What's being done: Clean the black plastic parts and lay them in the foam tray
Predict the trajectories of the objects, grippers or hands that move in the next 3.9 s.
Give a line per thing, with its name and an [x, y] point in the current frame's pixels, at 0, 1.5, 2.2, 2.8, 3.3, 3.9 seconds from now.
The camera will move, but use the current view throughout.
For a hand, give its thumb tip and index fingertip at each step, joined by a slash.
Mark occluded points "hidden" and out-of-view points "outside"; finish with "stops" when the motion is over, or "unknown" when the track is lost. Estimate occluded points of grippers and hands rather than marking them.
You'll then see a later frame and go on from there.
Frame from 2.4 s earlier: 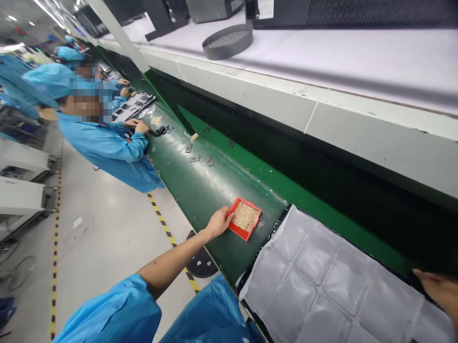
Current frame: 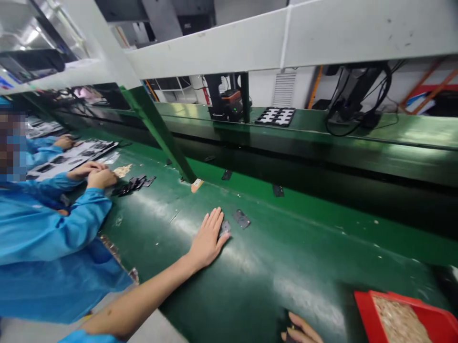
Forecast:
red plastic bin of small beige pieces: [404, 322] [404, 322] [404, 322] [404, 322] [404, 322] [273, 279]
small bunch of black plastic plates: [225, 228] [306, 254] [229, 230] stops
left hand: [224, 232]/[222, 213] [335, 257]/[318, 244] [402, 259]/[412, 264] [345, 242]/[352, 248] [312, 248]/[322, 245] [281, 238]/[296, 236]

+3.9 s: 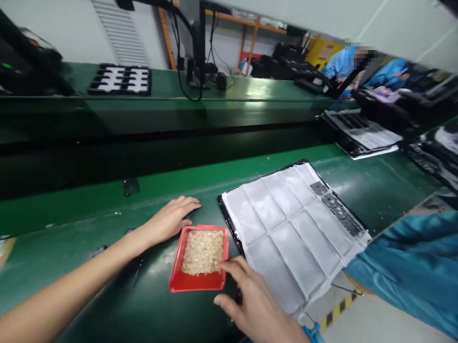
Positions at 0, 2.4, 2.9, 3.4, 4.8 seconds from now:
black plastic plate with a square hole: hidden hidden hidden [243, 306] [213, 278]
small black plastic plate: [130, 187] [130, 187] [163, 184] [131, 227] [141, 252]
left hand: [194, 219]/[206, 207] [154, 200]/[161, 191] [173, 188]/[170, 177] [145, 231]/[149, 210] [206, 291]/[209, 300]

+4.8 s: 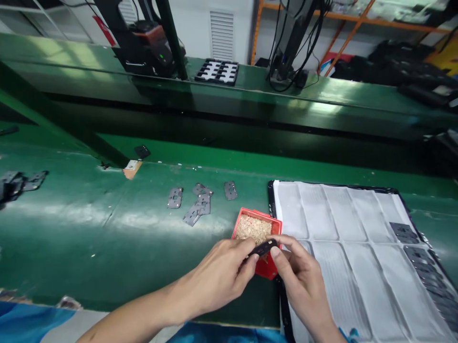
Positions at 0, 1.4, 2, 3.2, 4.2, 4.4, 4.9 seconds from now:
black plastic plate with a square hole: [263, 249] [266, 240] [266, 242] [266, 235] [273, 241] [274, 242] [274, 245]
left hand: [254, 256]/[255, 265] [256, 248]/[256, 257] [254, 249]/[253, 260] [253, 227]/[264, 240] [262, 234]/[266, 246] [261, 230]/[267, 243] [260, 232]/[264, 247]
right hand: [273, 247]/[269, 245] [273, 234]/[264, 238] [271, 236]/[263, 241] [278, 239]/[276, 244] [284, 245]/[281, 249] [283, 248]/[285, 254] [282, 251]/[283, 256]

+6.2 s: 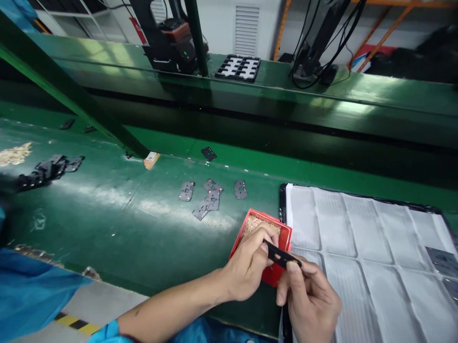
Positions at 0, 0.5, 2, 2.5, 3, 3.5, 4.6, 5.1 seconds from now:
left hand: [268, 241]/[271, 256] [269, 242]/[272, 260] [269, 245]/[274, 259] [265, 242]/[269, 260] [264, 245]/[273, 257] [267, 255]/[275, 260] [270, 255]/[265, 274] [273, 255]/[267, 272]

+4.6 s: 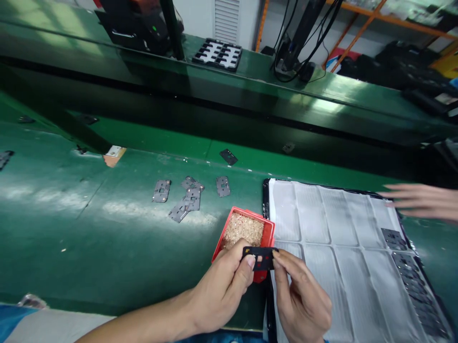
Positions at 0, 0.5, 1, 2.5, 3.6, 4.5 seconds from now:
black plastic plate with a square hole: [260, 258] [261, 258] [261, 257] [258, 253] [260, 261] [256, 270]
left hand: [254, 255]/[248, 275] [256, 254]/[251, 272] [252, 250]/[250, 272] [252, 254]/[245, 268] [251, 262]/[248, 275] [244, 258]/[236, 279]
right hand: [277, 266]/[273, 257] [277, 264]/[271, 257] [269, 259]/[273, 250] [271, 249]/[265, 246] [273, 250]/[267, 258] [269, 269]/[267, 273]

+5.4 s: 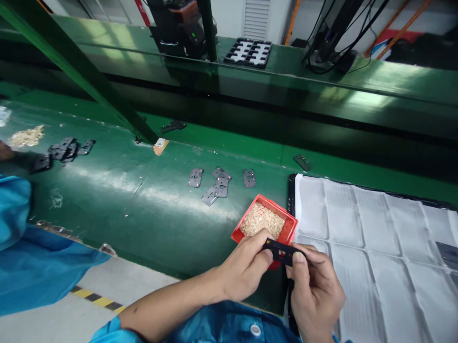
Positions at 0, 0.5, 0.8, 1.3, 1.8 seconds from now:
left hand: [273, 251]/[267, 260] [271, 240]/[263, 258] [271, 240]/[265, 260] [268, 239]/[260, 254] [265, 241]/[261, 258]
right hand: [296, 257]/[294, 254] [295, 256]/[292, 253] [294, 256]/[292, 254] [286, 270]/[287, 261] [289, 255]/[284, 252]

